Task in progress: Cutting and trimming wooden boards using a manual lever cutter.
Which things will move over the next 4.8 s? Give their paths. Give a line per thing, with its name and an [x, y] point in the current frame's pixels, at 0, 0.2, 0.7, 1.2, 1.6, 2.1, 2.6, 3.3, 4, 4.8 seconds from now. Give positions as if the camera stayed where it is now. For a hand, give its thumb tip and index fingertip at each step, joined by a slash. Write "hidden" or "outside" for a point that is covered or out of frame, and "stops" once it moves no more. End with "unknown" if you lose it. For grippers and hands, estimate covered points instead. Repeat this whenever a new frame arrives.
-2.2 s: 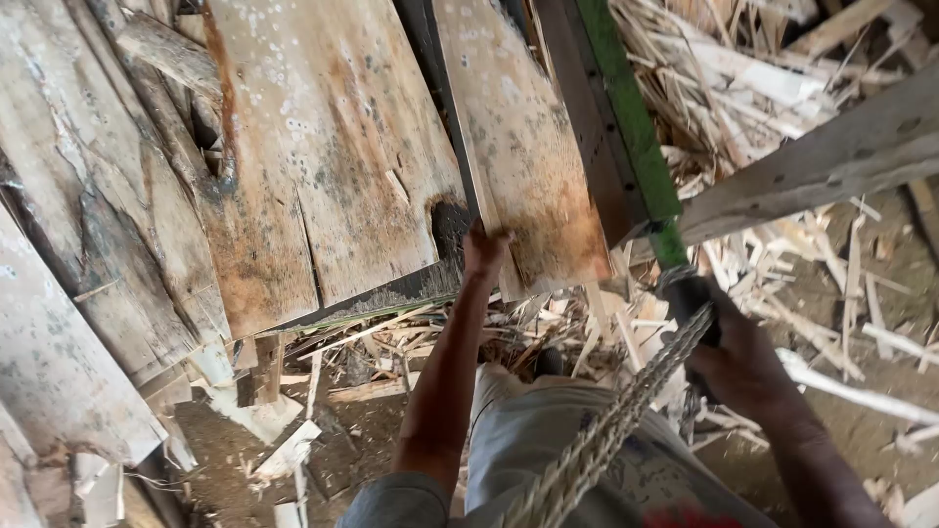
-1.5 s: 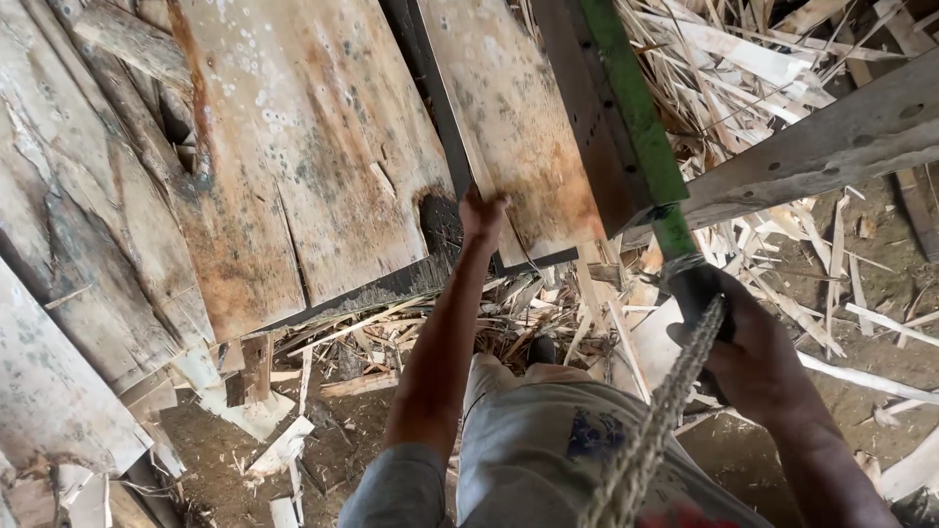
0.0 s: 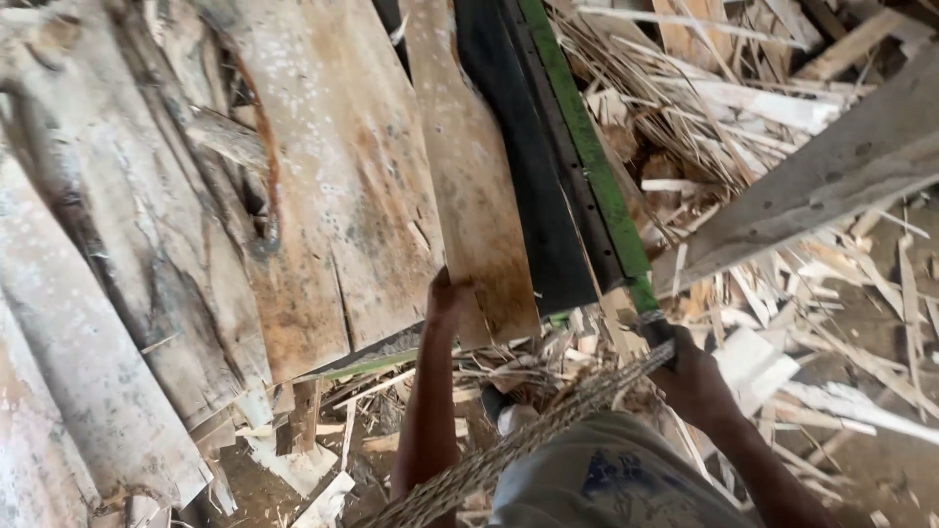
green cutter lever with blade and black handle: [584, 154] [587, 152] [580, 156] [576, 148] [563, 156] [575, 160] [579, 162] [588, 159] [590, 154] [590, 147]
narrow wood veneer strip: [472, 176] [464, 177] [478, 194] [474, 190] [441, 182] [490, 222] [478, 219] [469, 201] [522, 219] [529, 208]
left hand: [474, 282]/[466, 262] [471, 290]/[465, 268] [510, 335]/[492, 299] [468, 302]/[459, 285] [474, 327]/[462, 280] [506, 360]/[471, 342] [502, 369]/[478, 350] [473, 345]/[472, 319] [570, 351]/[545, 321] [568, 368]/[559, 349]
right hand: [652, 365]/[663, 335] [654, 366]/[671, 333] [645, 371]/[663, 338] [652, 363]/[663, 333] [649, 364]/[669, 328] [665, 356]/[672, 317] [655, 343]/[657, 307] [657, 360]/[663, 325] [662, 356]/[670, 318] [669, 354]/[668, 312]

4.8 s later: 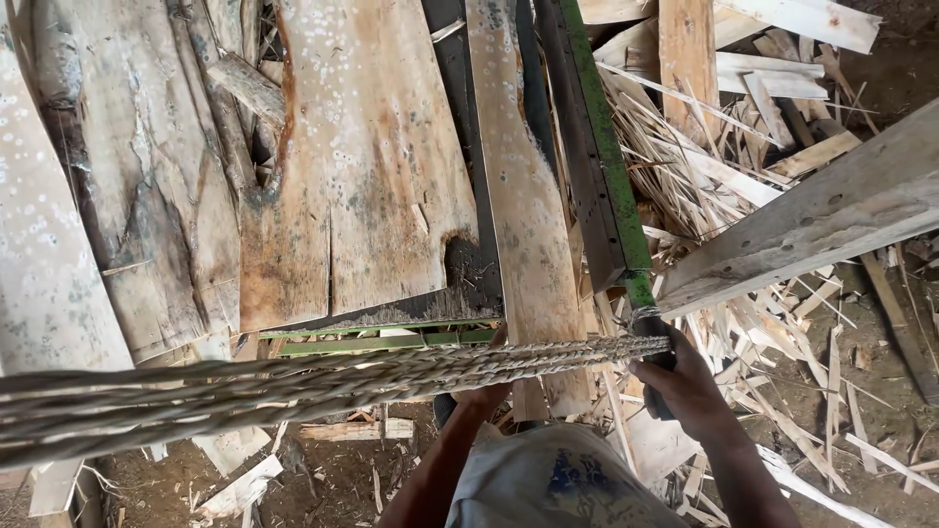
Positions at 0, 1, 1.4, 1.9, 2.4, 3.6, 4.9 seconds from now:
green cutter lever with blade and black handle: [606, 161] [586, 169] [589, 166] [590, 195] [569, 188] [565, 184] [601, 160]
narrow wood veneer strip: [528, 213] [534, 232] [541, 242] [534, 243] [517, 222] [509, 202] [534, 185]
left hand: [530, 371]/[524, 353] [549, 390]/[526, 347] [551, 392]/[538, 350] [538, 369]/[517, 329] [524, 329]/[502, 295] [507, 291]/[494, 256] [491, 294]/[503, 297]
right hand: [634, 363]/[639, 328] [636, 356]/[646, 322] [629, 357]/[650, 322] [632, 368]/[648, 332] [620, 360]/[626, 324] [611, 359]/[625, 327] [589, 321]/[594, 338]

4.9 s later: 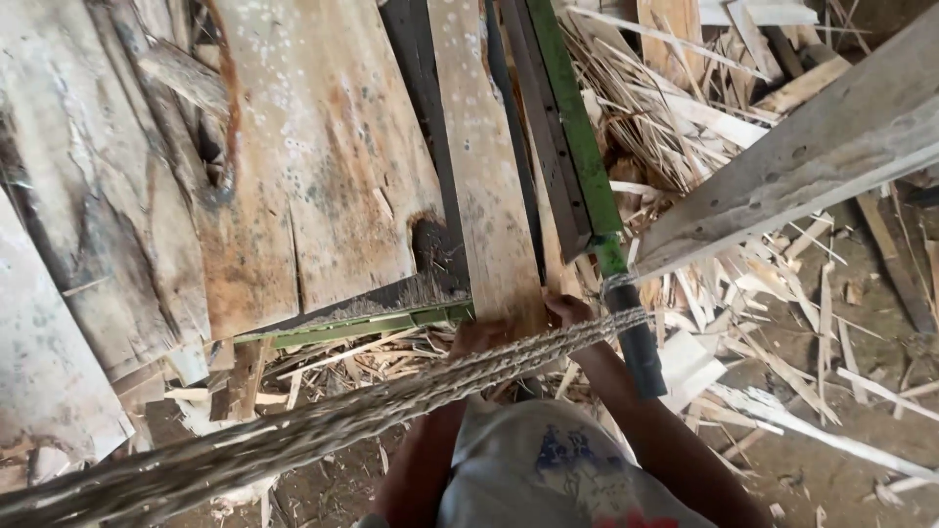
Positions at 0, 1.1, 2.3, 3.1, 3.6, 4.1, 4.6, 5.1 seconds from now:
narrow wood veneer strip: [484, 169] [304, 206] hidden hidden hidden hidden hidden hidden
wide notched wood veneer sheet: [315, 154] [315, 154] [315, 154] [263, 175] [237, 248] [275, 256] [285, 228] [347, 204]
left hand: [451, 291]/[466, 292] [375, 350]/[371, 337] [273, 444]/[296, 423] [242, 339]/[244, 338] [142, 474]/[152, 471] [211, 481]/[227, 481] [337, 411]/[354, 415] [337, 393]/[378, 385]
right hand: [560, 300]/[567, 318] [431, 404]/[422, 386] [311, 464]/[312, 448] [416, 367]/[418, 359] [435, 352]/[439, 351] [393, 355]/[413, 336] [199, 282]/[224, 231] [222, 313]/[246, 289]

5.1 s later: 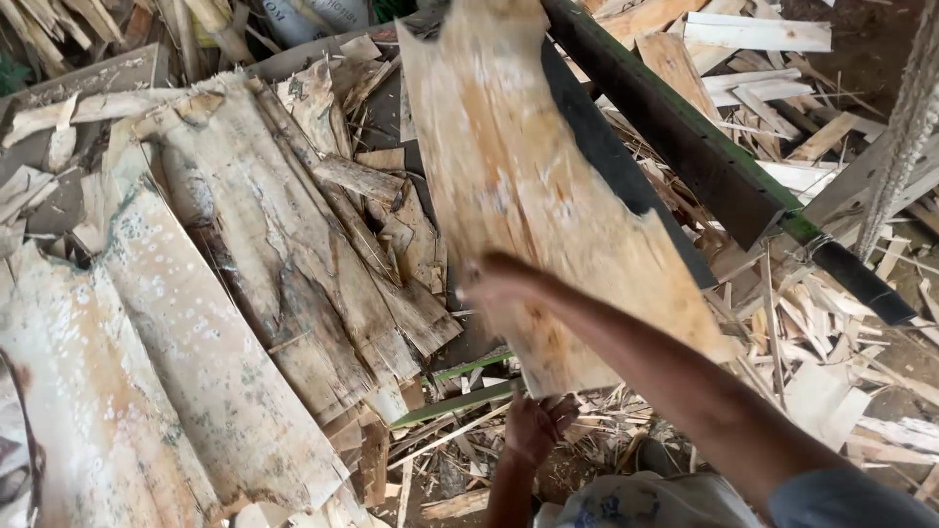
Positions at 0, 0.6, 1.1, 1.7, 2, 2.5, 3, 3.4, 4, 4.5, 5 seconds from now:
green cutter lever with blade and black handle: [704, 139] [704, 139] [704, 139] [724, 102] [716, 106] [695, 117] [691, 118] [682, 145] [689, 143] [715, 135] [685, 160]
wide notched wood veneer sheet: [536, 205] [555, 226] [557, 225] [577, 213] [607, 223] [575, 239] [576, 216] [564, 230] [544, 204] [554, 205] [537, 203]
left hand: [539, 379]/[561, 377] [517, 371]/[522, 369] [571, 387]/[555, 381] [627, 382]/[624, 386] [633, 393]/[627, 385] [660, 448]/[660, 436] [643, 369]/[639, 365] [604, 361]/[609, 359] [577, 295]/[564, 293] [575, 288]/[560, 284] [569, 283]/[563, 282]
right hand: [465, 299]/[470, 284] [712, 326]/[730, 301] [764, 330]/[758, 312] [865, 245]/[857, 240] [842, 258]/[829, 244] [836, 262]/[805, 232] [835, 254]/[806, 231] [800, 282]/[785, 261] [812, 275]/[797, 257] [830, 259]/[806, 233] [789, 298]/[787, 279]

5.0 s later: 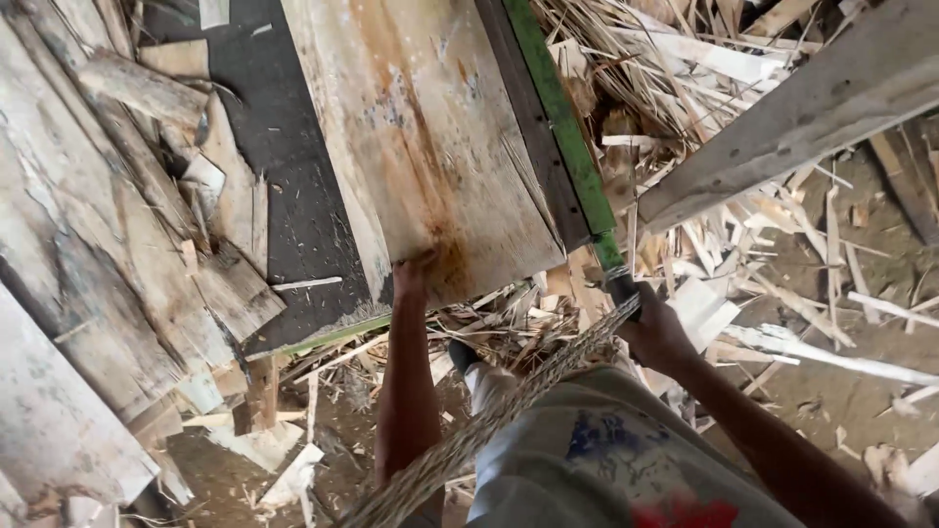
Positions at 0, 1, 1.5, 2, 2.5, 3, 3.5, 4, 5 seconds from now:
green cutter lever with blade and black handle: [558, 132] [562, 103] stops
wide notched wood veneer sheet: [425, 132] [414, 126] [414, 126] [414, 126] [414, 126] [416, 122] [392, 134] [393, 155] [414, 120]
triangular wood veneer offcut: hidden [585, 125] [592, 131] [630, 70] [227, 163] outside stops
left hand: [430, 250]/[429, 244] [440, 326]/[426, 317] unknown
right hand: [618, 324]/[628, 298] [591, 203]/[607, 205] [598, 189]/[608, 190] [657, 175]/[667, 172] [448, 88]/[431, 44] [477, 132]/[452, 87] [632, 288]/[618, 278] [486, 309]/[492, 274] [505, 326]/[504, 306]

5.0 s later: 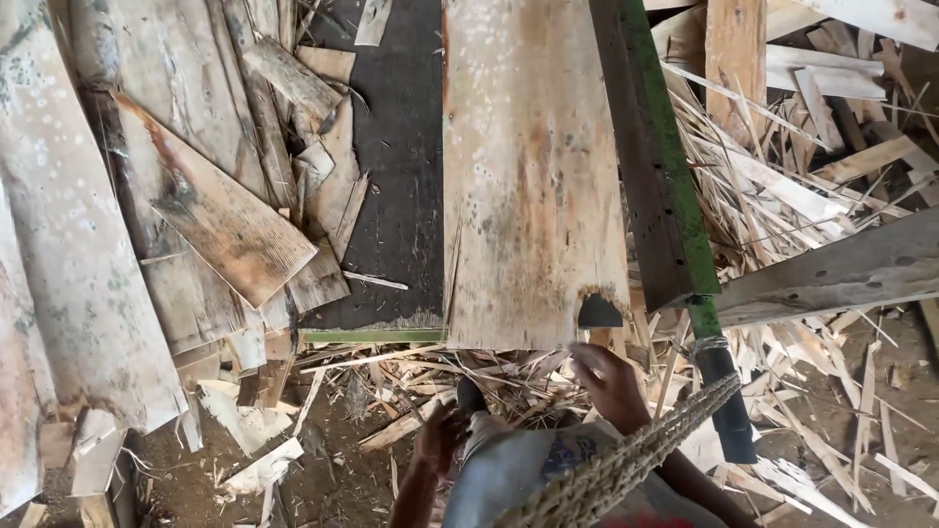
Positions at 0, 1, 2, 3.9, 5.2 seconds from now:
wide notched wood veneer sheet: [531, 161] [475, 217] [465, 216] [263, 229] [458, 232]
left hand: [444, 400]/[462, 401] [392, 396]/[390, 388] [353, 405]/[395, 370] [197, 401]/[205, 391] [384, 388]/[396, 355]
right hand: [570, 366]/[569, 347] [551, 408]/[534, 392] [545, 371]/[542, 362] [302, 21]/outside [620, 382]/[603, 373]

